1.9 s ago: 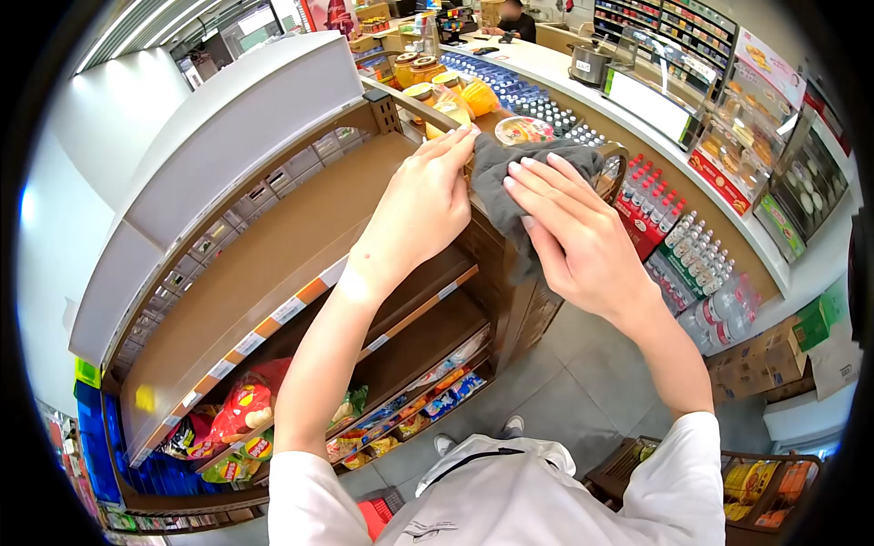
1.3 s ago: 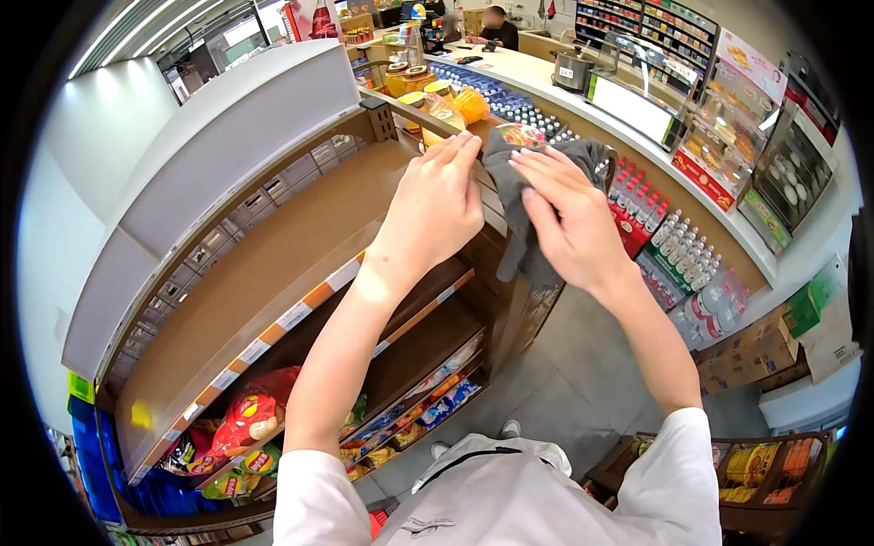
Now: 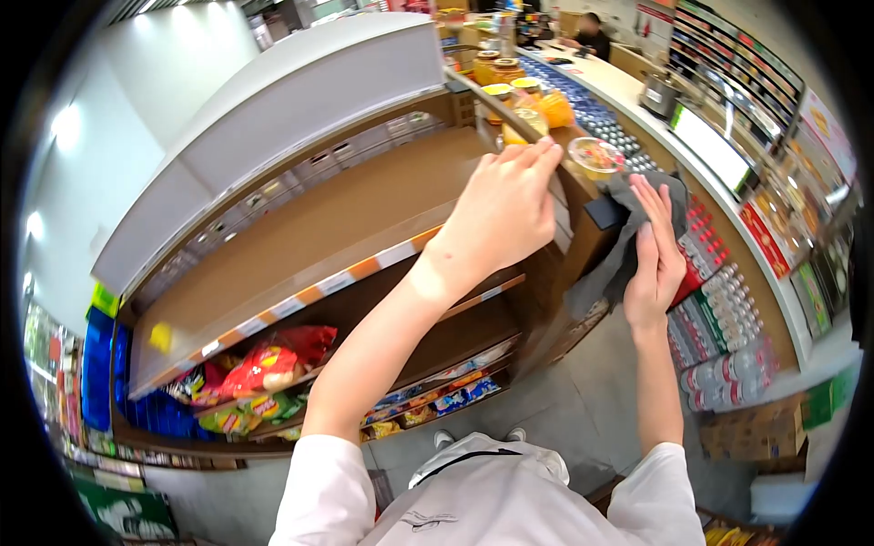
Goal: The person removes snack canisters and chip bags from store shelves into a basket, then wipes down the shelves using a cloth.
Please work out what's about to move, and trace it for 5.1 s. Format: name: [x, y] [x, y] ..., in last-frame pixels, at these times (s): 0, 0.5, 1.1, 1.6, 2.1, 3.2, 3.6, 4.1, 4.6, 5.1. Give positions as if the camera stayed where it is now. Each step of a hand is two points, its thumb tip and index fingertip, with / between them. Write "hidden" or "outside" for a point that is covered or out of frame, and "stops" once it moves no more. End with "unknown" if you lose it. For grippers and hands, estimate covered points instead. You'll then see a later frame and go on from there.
dark gray cloth: [628, 232] [690, 215] [604, 119] [412, 175] [415, 171] [364, 191] [462, 155] [467, 143] [458, 146] [385, 178]
left hand: [538, 184]/[558, 150] [371, 334]/[382, 323] [263, 334]/[247, 308] [277, 333]/[268, 312] [277, 333]/[263, 299] [281, 333]/[260, 293] [281, 335]/[259, 294] [278, 333]/[254, 293] [353, 305]/[324, 253] [351, 309]/[328, 258]
right hand: [652, 222]/[638, 185] [732, 235]/[721, 211] [693, 68]/[682, 53] [410, 186]/[410, 161] [401, 195]/[406, 162] [337, 220]/[372, 171] [425, 163]/[471, 132] [438, 143]/[452, 129] [435, 152]/[447, 133] [371, 201]/[369, 173]

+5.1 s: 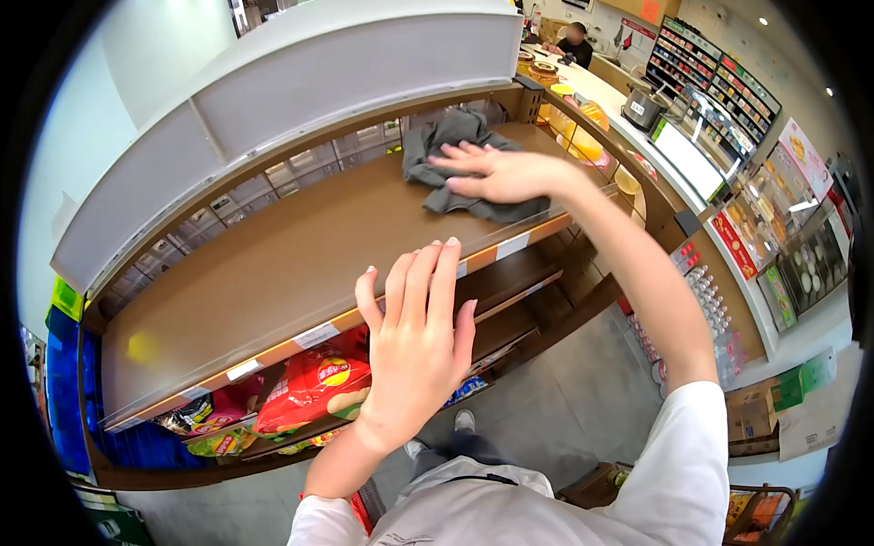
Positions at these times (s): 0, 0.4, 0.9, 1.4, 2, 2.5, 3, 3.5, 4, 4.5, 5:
dark gray cloth: [464, 164] [519, 146] [501, 167] [431, 165] [375, 199] [413, 188] [386, 200] [321, 223] [276, 244] [348, 191] [203, 271]
left hand: [459, 308]/[456, 247] [456, 314]/[451, 249] [344, 343]/[321, 297] [347, 334]/[320, 287] [348, 334]/[320, 288] [287, 354]/[253, 317] [273, 358]/[244, 334] stops
right hand: [453, 186]/[438, 156] [516, 156]/[512, 139] [557, 196]/[525, 190] [451, 184]/[437, 173] [344, 246]/[363, 178] [415, 239]/[406, 172] [390, 272]/[384, 188] [312, 264]/[316, 205] [271, 291]/[267, 242] [353, 224]/[348, 190] [224, 304]/[210, 274]

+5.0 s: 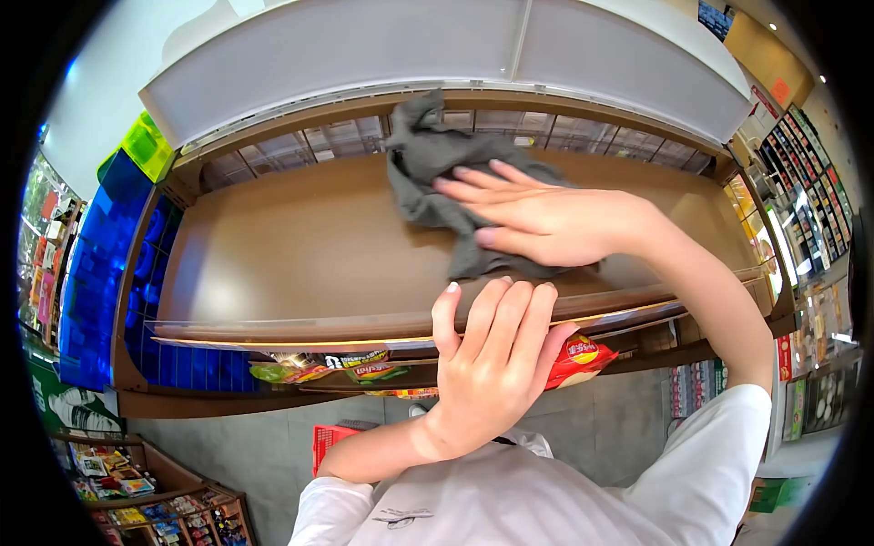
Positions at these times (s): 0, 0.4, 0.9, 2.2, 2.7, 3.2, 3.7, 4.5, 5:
dark gray cloth: [457, 184] [552, 173] hidden [518, 218] [321, 217] [483, 198] [477, 197] [365, 186] [213, 219]
left hand: [554, 326]/[544, 291] [559, 325]/[546, 292] [491, 343]/[467, 299] [405, 344]/[376, 319] [406, 346]/[375, 324] [400, 349]/[372, 323] [256, 349]/[222, 331] [265, 347]/[229, 330] [266, 350]/[227, 331]
right hand: [491, 238]/[454, 190] [567, 216]/[548, 170] unknown

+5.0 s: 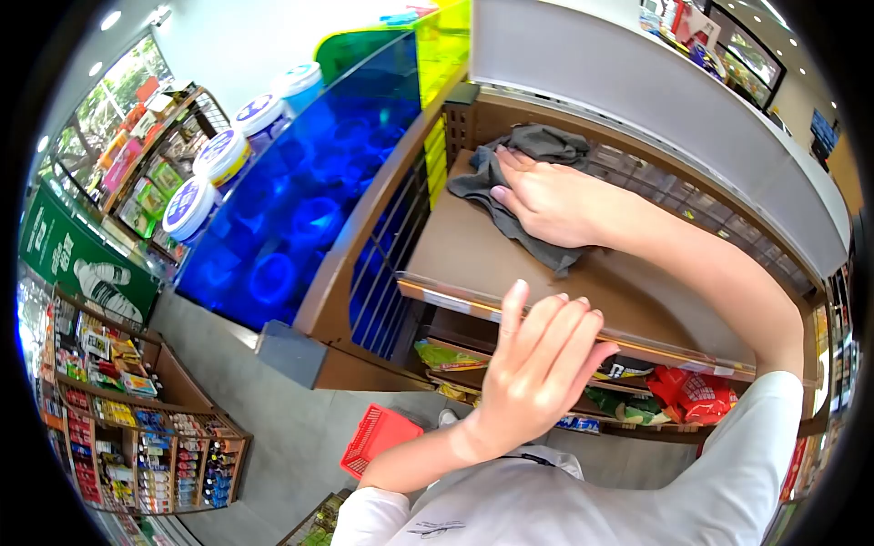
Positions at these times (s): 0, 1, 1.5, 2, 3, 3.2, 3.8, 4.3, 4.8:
dark gray cloth: [526, 184] [469, 193] [449, 214] [559, 242] [499, 190] [495, 205] [647, 269] [650, 267] [736, 295]
left hand: [601, 347]/[594, 320] [600, 345]/[591, 316] [599, 344]/[588, 315] [604, 347]/[590, 320] [600, 343]/[589, 315] [598, 341]/[591, 314] [593, 341]/[593, 315] stops
right hand: [499, 191]/[505, 159] [450, 211]/[439, 176] [450, 280]/[429, 259] [607, 313]/[569, 282] [498, 227]/[473, 186] [487, 252]/[461, 220] [674, 345]/[662, 327] [645, 331]/[619, 284] [736, 340]/[721, 311]

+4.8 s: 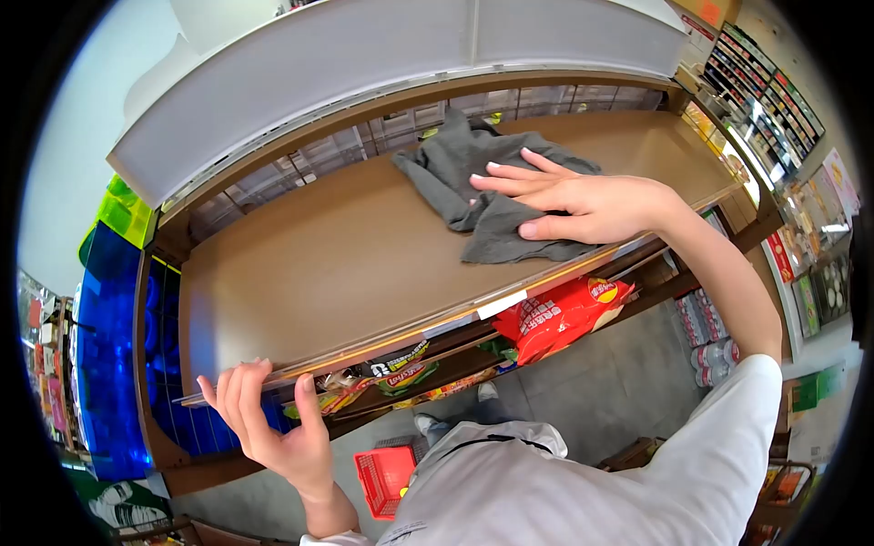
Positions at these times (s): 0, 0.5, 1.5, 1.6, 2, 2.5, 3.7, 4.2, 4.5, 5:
dark gray cloth: [492, 188] [487, 186] [567, 159] [589, 156] [664, 139] [690, 127] [702, 137] [741, 159] [749, 164] [749, 164]
left hand: [295, 374]/[267, 363] [552, 281]/[552, 262] [645, 236]/[650, 223] [650, 234]/[652, 223] [651, 232]/[652, 222] [648, 234]/[651, 222] [657, 234]/[658, 224] [662, 245]/[673, 238] [651, 309]/[669, 301] [630, 365]/[622, 333]
right hand: [524, 241]/[491, 217] [543, 231]/[503, 206] [626, 194]/[595, 175] [642, 186]/[611, 158] [695, 167]/[680, 140] [713, 119]/[704, 118] [723, 145]/[727, 125] [751, 148]/[750, 133] [739, 213]/[751, 208] [646, 331]/[649, 282]

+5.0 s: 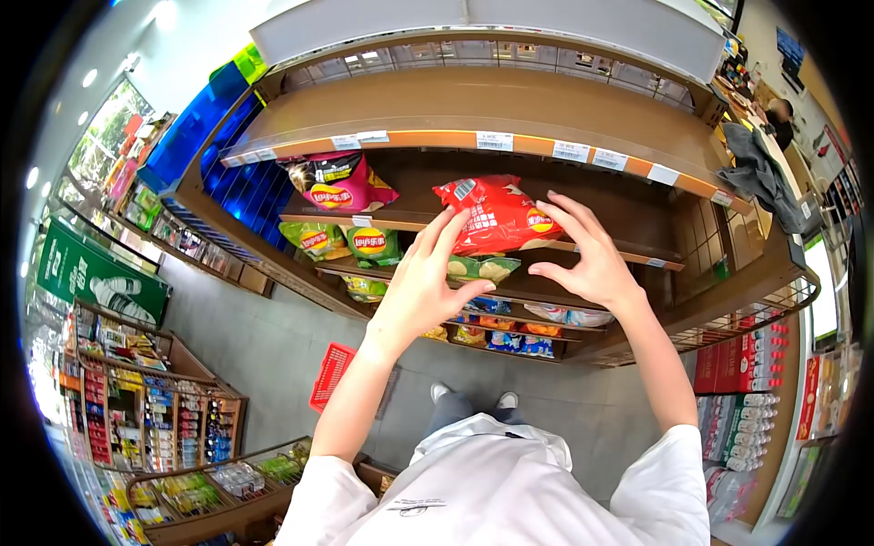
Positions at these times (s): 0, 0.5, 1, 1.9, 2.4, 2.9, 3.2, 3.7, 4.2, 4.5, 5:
red Lay's chip bag: [497, 214] [479, 220] [474, 221] [464, 255] [474, 270] [430, 274] [319, 300] [243, 377] [282, 371] [315, 369] [342, 381]
left hand: [485, 273]/[469, 216] [466, 263]/[469, 230] [442, 255]/[442, 225] [442, 270]/[435, 232] [429, 252]/[446, 250] [383, 262]/[404, 261] [284, 304]/[301, 293] [239, 393]/[236, 381] [275, 379]/[280, 382] [311, 377]/[312, 379] [339, 382]/[334, 391]
right hand: [537, 271]/[544, 207] [524, 254]/[510, 218] [512, 258]/[493, 226] [509, 282]/[576, 206] [516, 266]/[506, 260] [467, 268]/[465, 261] [338, 288]/[343, 283] [251, 362]/[255, 352] [299, 364]/[297, 358] [329, 364]/[323, 356] [352, 376]/[347, 366]

